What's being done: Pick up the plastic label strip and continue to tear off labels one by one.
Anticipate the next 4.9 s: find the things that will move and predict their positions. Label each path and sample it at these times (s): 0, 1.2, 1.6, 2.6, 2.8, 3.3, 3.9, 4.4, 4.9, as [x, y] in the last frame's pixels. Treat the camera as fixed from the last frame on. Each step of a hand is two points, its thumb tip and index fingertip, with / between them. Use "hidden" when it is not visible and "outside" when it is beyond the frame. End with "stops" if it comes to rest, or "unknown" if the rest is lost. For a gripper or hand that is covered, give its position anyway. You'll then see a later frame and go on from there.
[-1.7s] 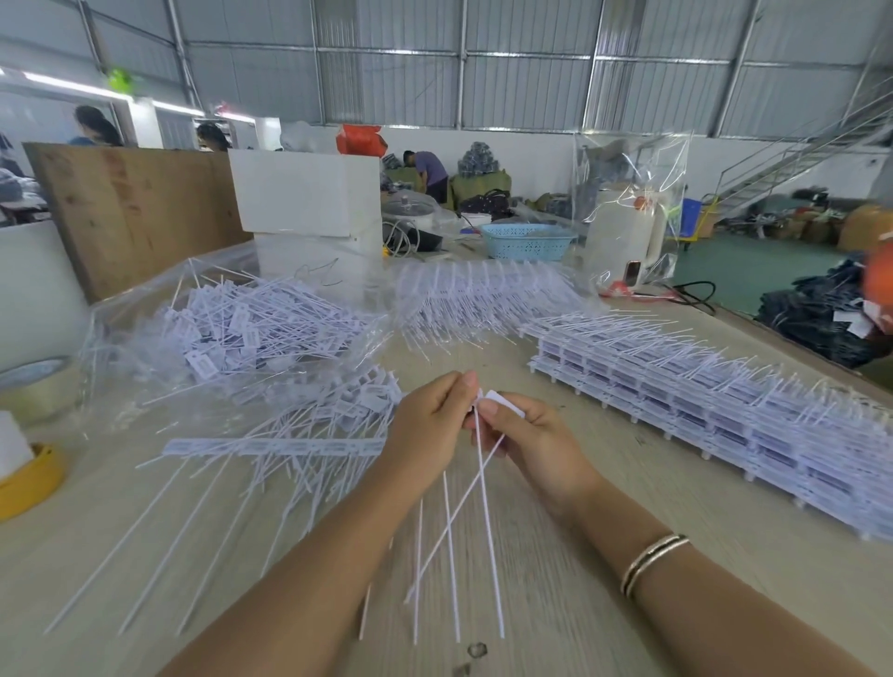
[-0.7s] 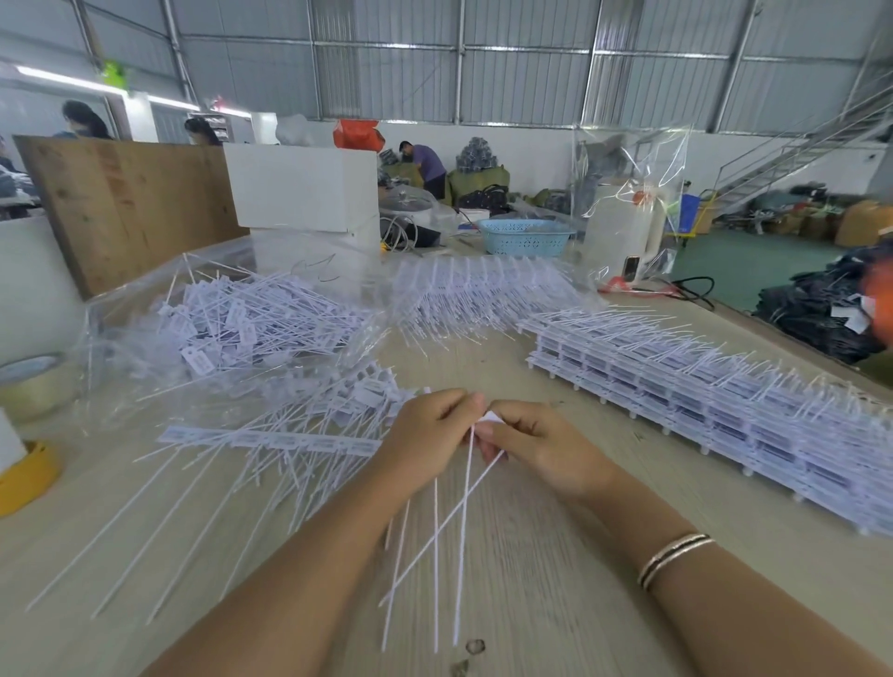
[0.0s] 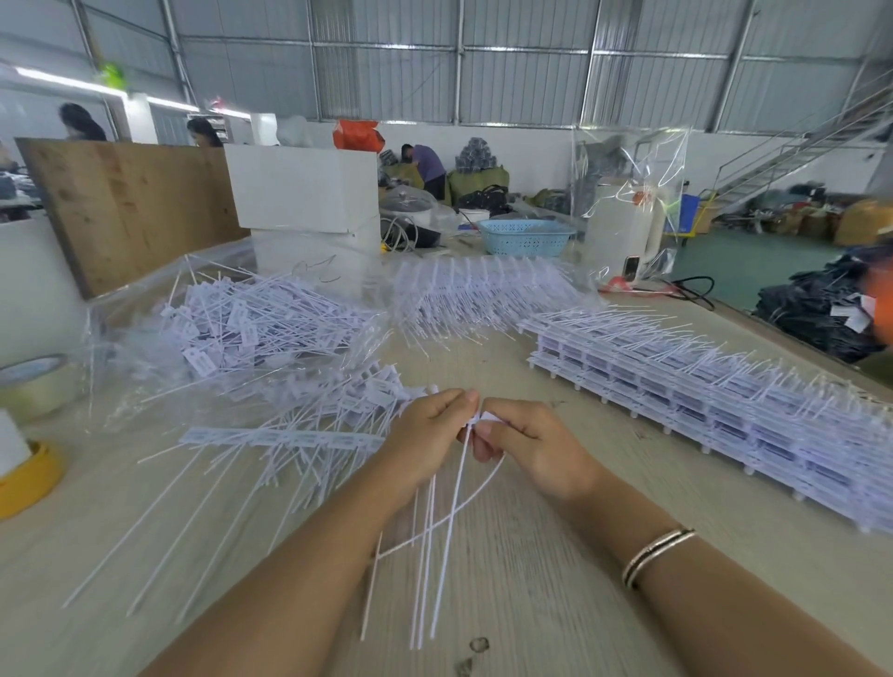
white plastic label strip: [349, 441] [339, 441] [353, 438] [323, 444] [329, 446] [351, 440] [365, 447] [374, 439] [359, 440]
left hand: [472, 388]/[489, 430] [447, 404]/[476, 408] [477, 410]/[487, 388] [431, 360]/[433, 402] [437, 396]/[440, 419] [448, 404]/[477, 376] [470, 398]/[464, 437] [457, 388]/[466, 418] [456, 387]/[457, 427]
right hand: [474, 422]/[473, 450] [490, 383]/[505, 394] [488, 388]/[477, 417] [499, 385]/[495, 410] [507, 380]/[513, 392] [467, 412]/[475, 449] [473, 417]/[475, 437] [465, 406]/[459, 421] [481, 395]/[477, 414]

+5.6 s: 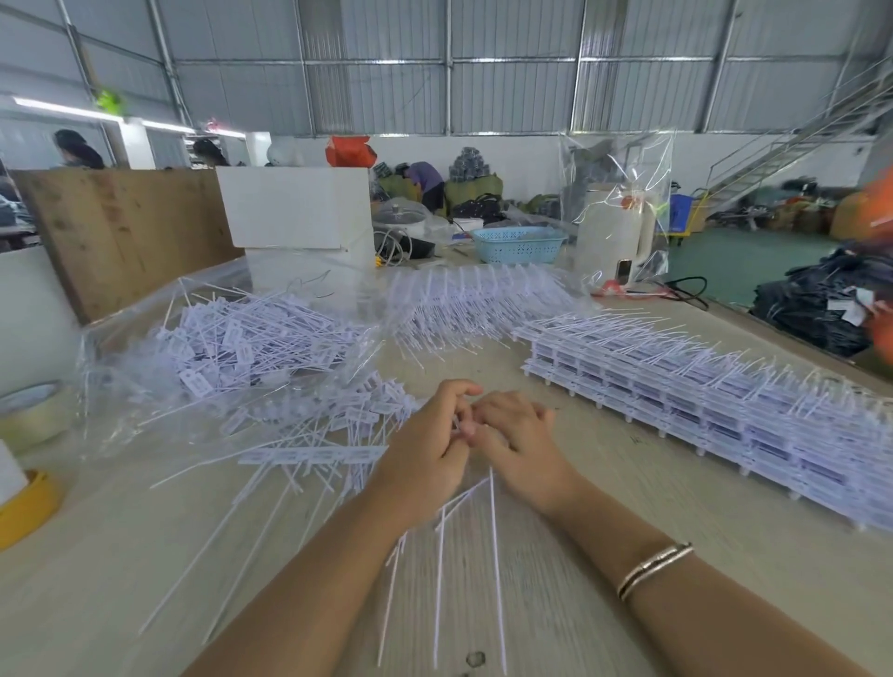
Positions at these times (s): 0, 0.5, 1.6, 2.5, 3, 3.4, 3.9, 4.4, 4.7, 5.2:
white plastic label strip: [370, 455] [366, 450] [349, 449] [371, 452] [390, 451] [392, 450] [367, 449] [390, 443] [390, 442] [404, 441]
left hand: [467, 429]/[485, 393] [458, 415]/[434, 447] [418, 380]/[423, 421] [466, 407]/[471, 399] [456, 412]/[437, 449] [449, 406]/[448, 447] [431, 394]/[429, 440] [440, 403]/[464, 394] [435, 408]/[457, 386] [452, 408]/[436, 440]
right hand: [461, 420]/[456, 440] [469, 431]/[479, 456] [483, 408]/[475, 433] [459, 413]/[456, 445] [459, 431]/[460, 452] [451, 428]/[458, 442] [476, 407]/[481, 427] [486, 386]/[484, 389] [450, 418]/[450, 449] [461, 413]/[470, 443]

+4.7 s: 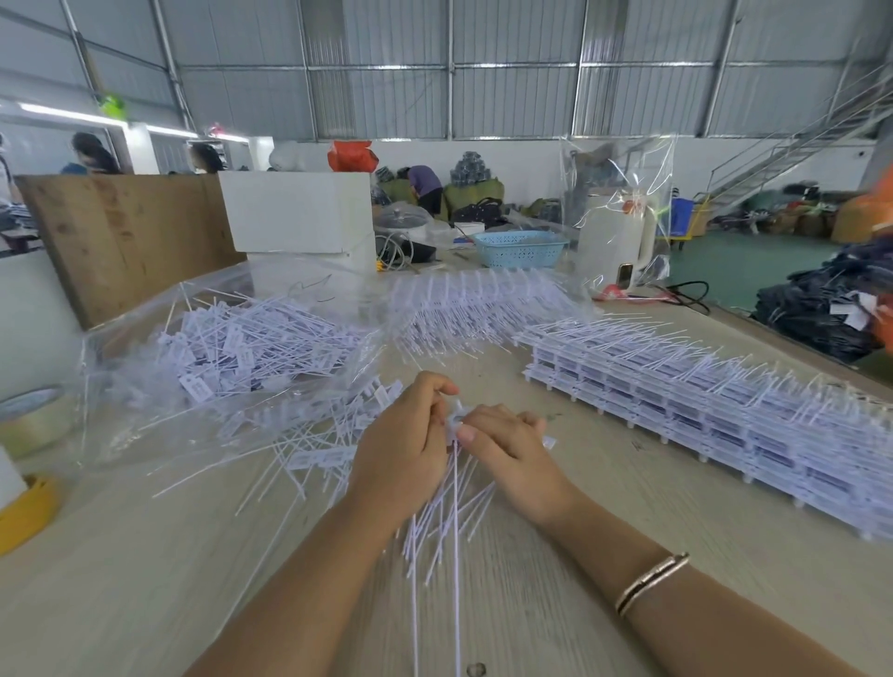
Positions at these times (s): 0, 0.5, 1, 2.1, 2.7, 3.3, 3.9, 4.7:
white plastic label strip: [391, 448] [405, 447] [408, 452] [427, 452] [428, 443] [410, 440] [428, 445] [444, 453]
left hand: [437, 414]/[458, 392] [453, 413]/[437, 446] [452, 413]/[437, 457] [464, 422]/[442, 460] [451, 396]/[445, 441] [458, 393]/[445, 436] [455, 425]/[453, 445] [465, 426]/[454, 468]
right hand: [451, 424]/[452, 455] [463, 418]/[472, 449] [458, 435]/[453, 457] [457, 455]/[451, 462] [451, 425]/[454, 448] [465, 423]/[460, 444] [474, 407]/[456, 438] [452, 459]/[451, 474]

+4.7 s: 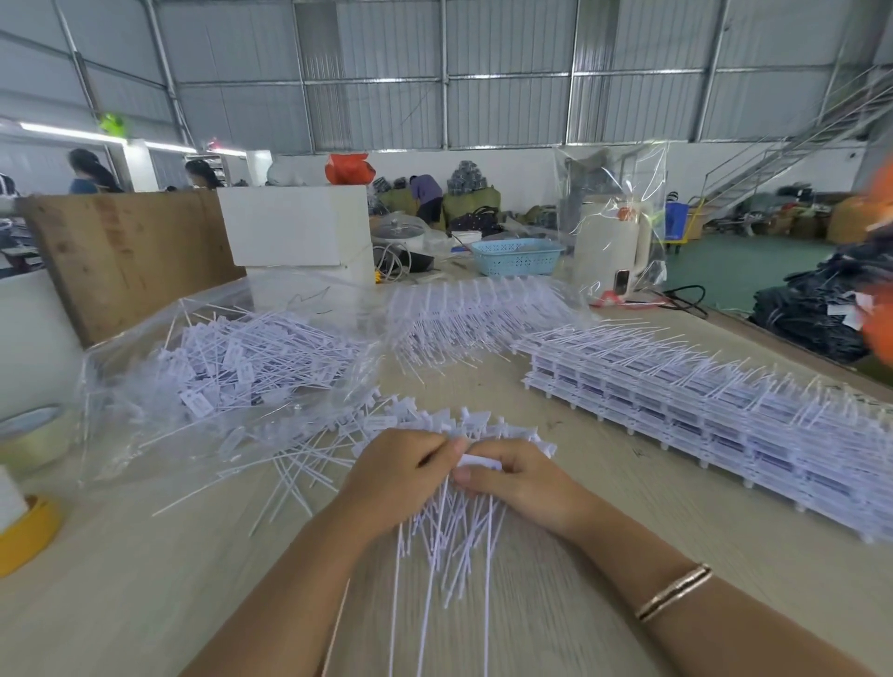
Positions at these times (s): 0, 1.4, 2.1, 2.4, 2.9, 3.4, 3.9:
white plastic label strip: [444, 465] [437, 458] [450, 457] [454, 460] [454, 449] [426, 437] [460, 441]
left hand: [464, 438]/[454, 480] [457, 437]/[457, 450] [461, 432]/[448, 455] [471, 441]/[450, 472] [451, 412]/[453, 465] [436, 429]/[433, 450] [449, 418]/[461, 439]
right hand: [452, 471]/[451, 486] [453, 431]/[466, 467] [464, 446]/[475, 470] [454, 458]/[451, 479] [460, 433]/[445, 463] [481, 415]/[490, 415] [471, 427]/[473, 450]

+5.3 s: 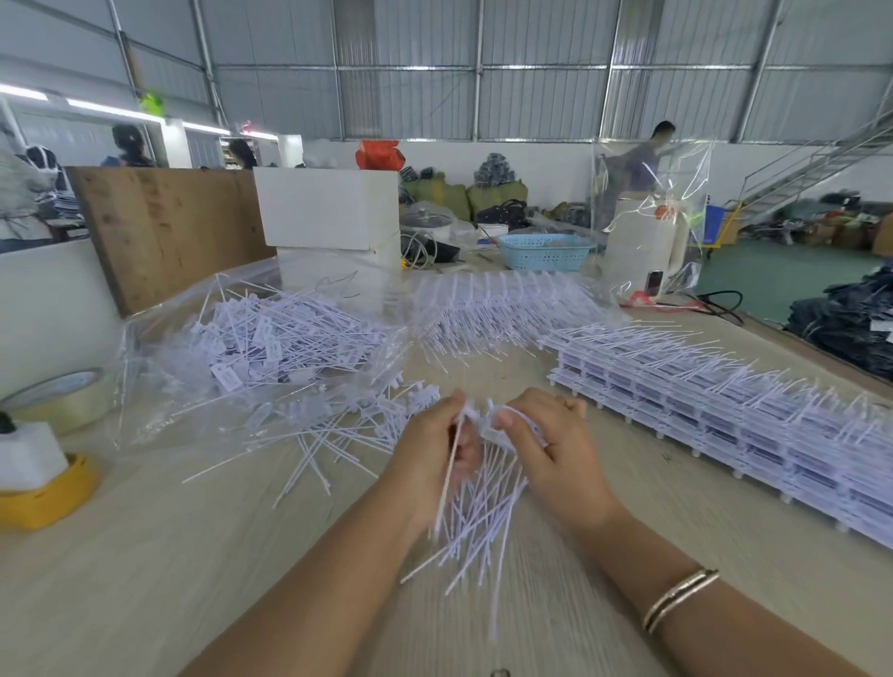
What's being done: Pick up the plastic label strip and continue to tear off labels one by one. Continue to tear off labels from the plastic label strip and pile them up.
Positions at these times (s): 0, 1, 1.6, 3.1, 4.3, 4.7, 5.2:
white plastic label strip: hidden hidden hidden [723, 390] [394, 362] [370, 442] [359, 477]
pile of torn-off plastic labels: [486, 489] [508, 477] [429, 447] [404, 437] stops
left hand: [468, 392]/[469, 422] [564, 471]/[526, 400] [445, 458]/[471, 398] [555, 451]/[571, 440] [477, 327]/[486, 348] [488, 404]/[488, 438] [513, 420]/[501, 461]
right hand: [499, 406]/[490, 434] [574, 406]/[562, 397] [566, 417]/[549, 413] [604, 403]/[585, 373] [605, 329]/[604, 348] [570, 396]/[564, 419] [511, 445]/[514, 461]

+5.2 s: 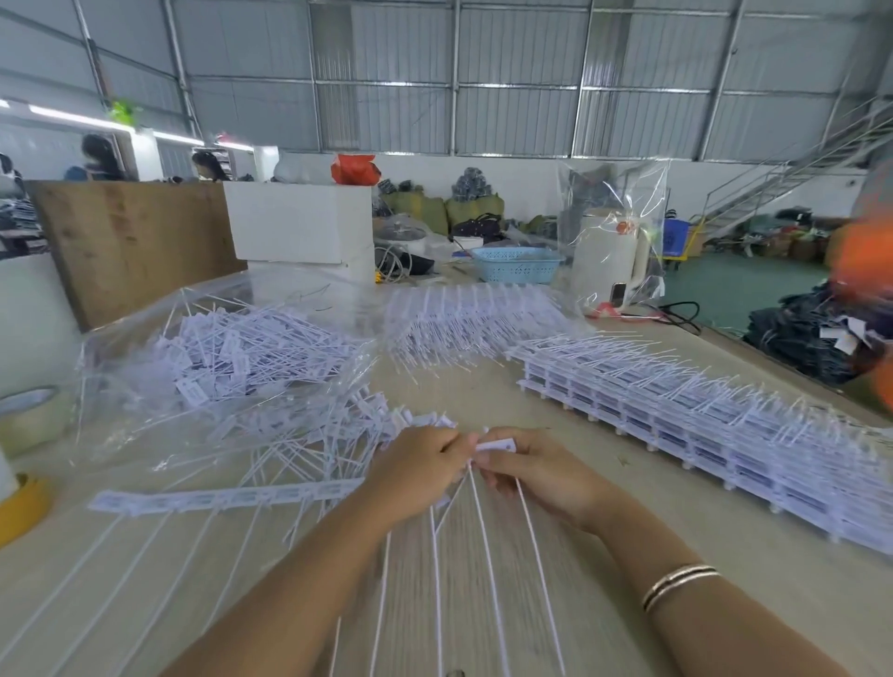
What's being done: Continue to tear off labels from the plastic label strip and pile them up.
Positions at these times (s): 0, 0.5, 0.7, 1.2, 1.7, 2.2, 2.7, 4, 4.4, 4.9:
white plastic label strip: [321, 490] [269, 492] [272, 493] [304, 491] [299, 500] [295, 495] [312, 479] [326, 481] [342, 463] [356, 467]
left hand: [474, 430]/[463, 470] [430, 403]/[414, 440] [434, 431]/[434, 455] [449, 425]/[431, 472] [435, 408]/[424, 457] [429, 432]/[449, 396] [443, 419]/[411, 467] [448, 438]/[457, 429] [445, 427]/[426, 458] [448, 431]/[445, 470]
right hand: [471, 454]/[474, 469] [489, 412]/[490, 433] [499, 401]/[503, 388] [462, 442]/[460, 465] [469, 428]/[469, 442] [476, 416]/[471, 404] [471, 433]/[469, 455] [447, 438]/[436, 455] [461, 444]/[464, 457] [452, 452]/[451, 466]

